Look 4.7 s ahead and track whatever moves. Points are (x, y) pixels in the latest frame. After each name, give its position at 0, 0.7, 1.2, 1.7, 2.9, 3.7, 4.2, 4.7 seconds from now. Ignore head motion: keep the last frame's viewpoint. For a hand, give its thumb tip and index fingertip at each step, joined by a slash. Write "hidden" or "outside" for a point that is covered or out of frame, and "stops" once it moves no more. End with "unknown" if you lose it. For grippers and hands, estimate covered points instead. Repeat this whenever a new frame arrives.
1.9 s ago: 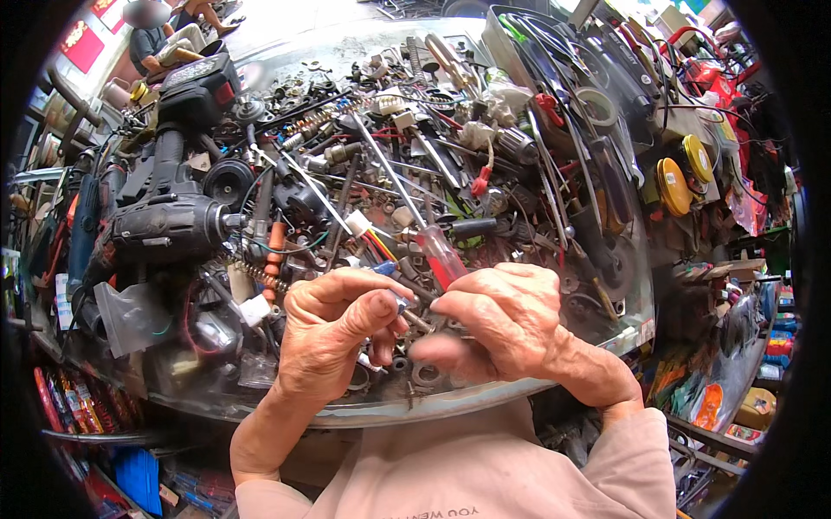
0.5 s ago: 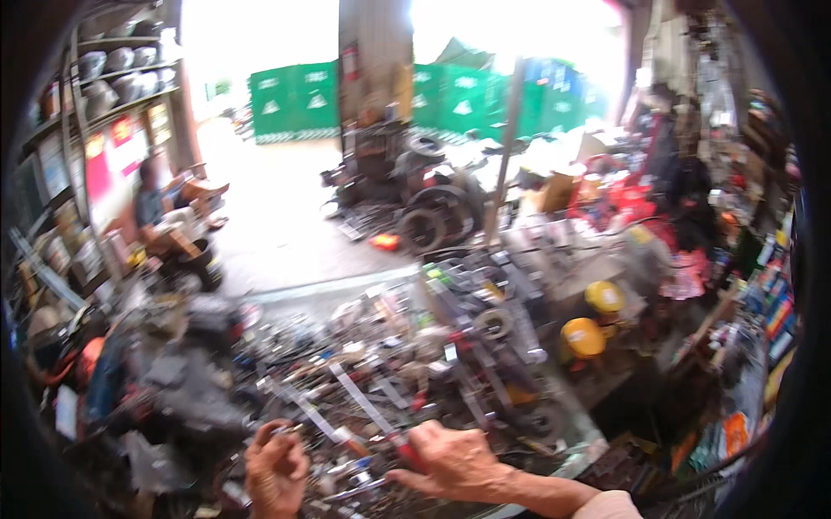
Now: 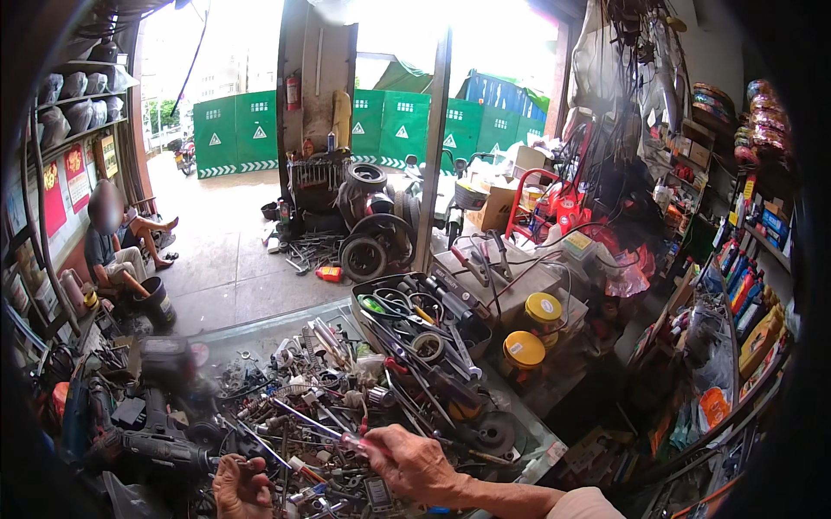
long screwdriver with red and clear handle: (335, 433) (311, 465) (311, 466) (311, 468) (311, 463) (328, 458) stops
small metal bolt with washer: (249, 462) (212, 455) (214, 457) (214, 458) (213, 459) (229, 461) stops
left hand: (228, 461)/(240, 453) (196, 455)/(212, 453) (195, 454)/(212, 450) (193, 455)/(210, 450) (196, 457)/(210, 453) (210, 458)/(223, 454) stops
right hand: (366, 453)/(369, 437) (391, 462)/(388, 448) (389, 460)/(388, 448) (388, 462)/(389, 447) (383, 464)/(398, 428) (399, 449)/(410, 422) (397, 454)/(408, 418) (401, 449)/(420, 412)

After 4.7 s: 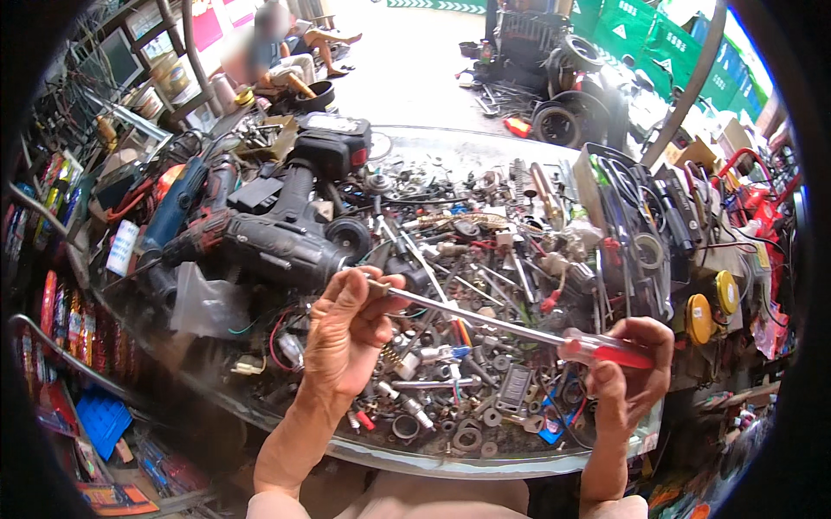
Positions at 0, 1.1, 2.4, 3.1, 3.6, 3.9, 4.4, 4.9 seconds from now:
right hand: (609, 362)/(632, 324) (624, 350)/(622, 339) (621, 354)/(626, 324) (622, 347)/(624, 329) (622, 346)/(625, 333) (615, 365)/(631, 329) (623, 356)/(622, 343) (624, 352)/(624, 335)

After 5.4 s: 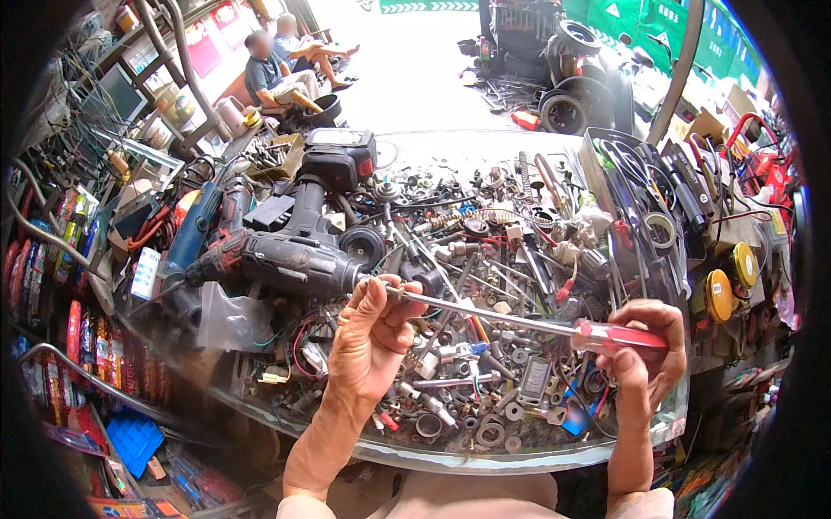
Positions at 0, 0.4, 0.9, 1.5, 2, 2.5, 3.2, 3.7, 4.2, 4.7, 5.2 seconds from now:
small metal bolt with washer: (392, 291) (393, 289) (389, 291) (392, 291) (391, 292) (387, 291) (392, 294) (380, 297) (387, 303) stops
right hand: (626, 346)/(638, 314) (629, 344)/(636, 318) (628, 347)/(639, 310) (644, 327)/(636, 316) (635, 333)/(636, 308) (630, 335)/(634, 310) (634, 329)/(632, 314) (626, 339)/(631, 311) (638, 336)/(632, 325) (646, 326)/(636, 323) (638, 332)/(633, 324)

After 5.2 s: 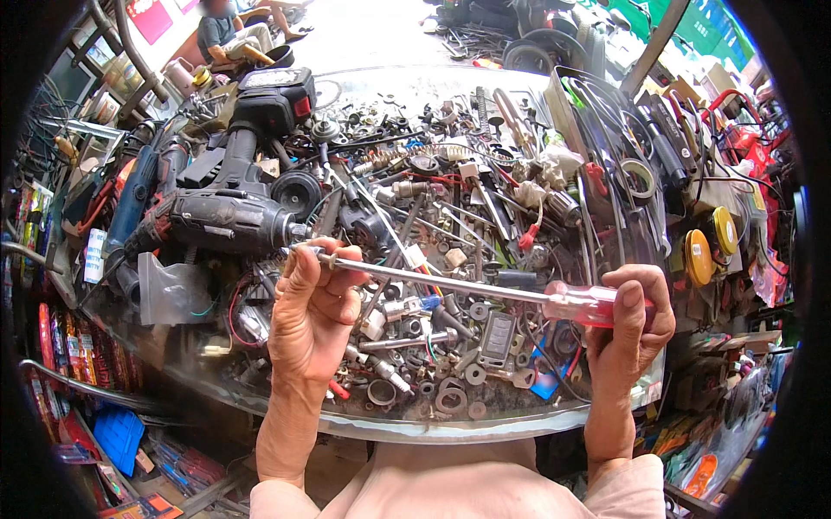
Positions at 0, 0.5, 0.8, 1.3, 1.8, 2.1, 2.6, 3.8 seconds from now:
right hand: (621, 293)/(612, 281) (618, 294)/(612, 273) (621, 287)/(612, 272) (622, 297)/(610, 270) (609, 313)/(618, 261) (613, 304)/(615, 265) (603, 310)/(618, 264) (615, 307)/(614, 265)

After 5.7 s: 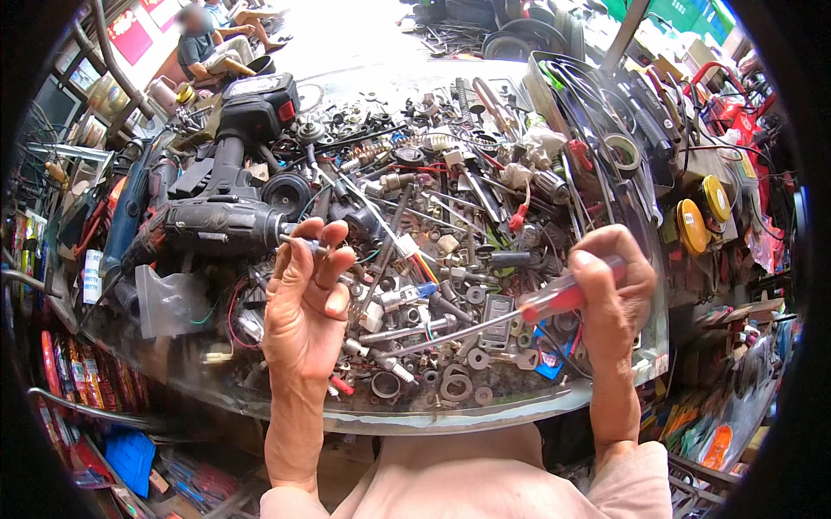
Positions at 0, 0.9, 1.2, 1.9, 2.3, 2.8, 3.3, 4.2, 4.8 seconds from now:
long screwdriver with red and clear handle: (504, 318) (464, 331) stops
small metal bolt with washer: (313, 247) (389, 260) (391, 259) (400, 268) (445, 306) (452, 307) (458, 317) (464, 318) (462, 326)
small metal nut: hidden hidden hidden (496, 237) (461, 278) (465, 298) (471, 309) stops
left hand: (285, 246)/(309, 224) (390, 279)/(394, 256) (391, 279)/(394, 256) (396, 287)/(404, 262) (434, 321)/(441, 294) (438, 325)/(446, 297) (448, 337)/(460, 301) (448, 336)/(464, 305) (453, 340)/(467, 314)
right hand: (580, 255)/(579, 257) (471, 273)/(455, 262) (479, 268)/(460, 252) (504, 244)/(500, 224) (476, 278)/(471, 262) (465, 310)/(462, 286) (482, 318)/(476, 294) (480, 323)/(488, 298) (479, 319)/(496, 316)

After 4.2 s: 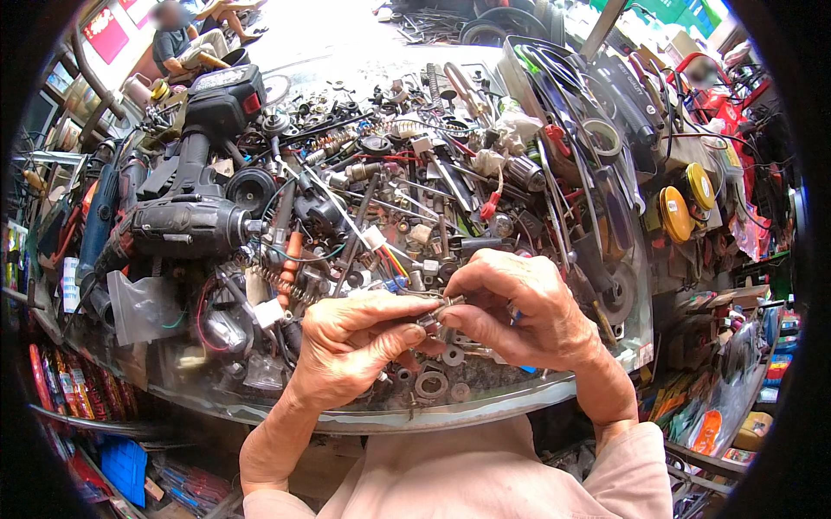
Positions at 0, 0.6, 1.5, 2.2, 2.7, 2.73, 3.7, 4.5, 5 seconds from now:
small metal bolt with washer: (435, 314) (432, 323) (426, 305) (431, 314) (414, 292) (410, 290) (426, 305) (420, 301) (420, 298)
small metal nut: (445, 304) (441, 300) (435, 296) (439, 303) hidden hidden hidden (430, 292) (443, 291)
left hand: (419, 333)/(434, 301) (424, 338)/(437, 310) (415, 323)/(418, 291) (418, 336)/(424, 306) (408, 317)/(411, 285) (404, 313)/(406, 281) (416, 317)/(417, 293) (403, 310)/(407, 293) (395, 311)/(396, 290)
right hand: (451, 320)/(458, 293) (450, 315)/(469, 311) (455, 303)/(444, 280) (450, 311)/(453, 295) (490, 262)/(481, 233) (500, 256)/(488, 222) (443, 293)/(458, 279) (443, 297)/(443, 267) (445, 305)/(439, 269)

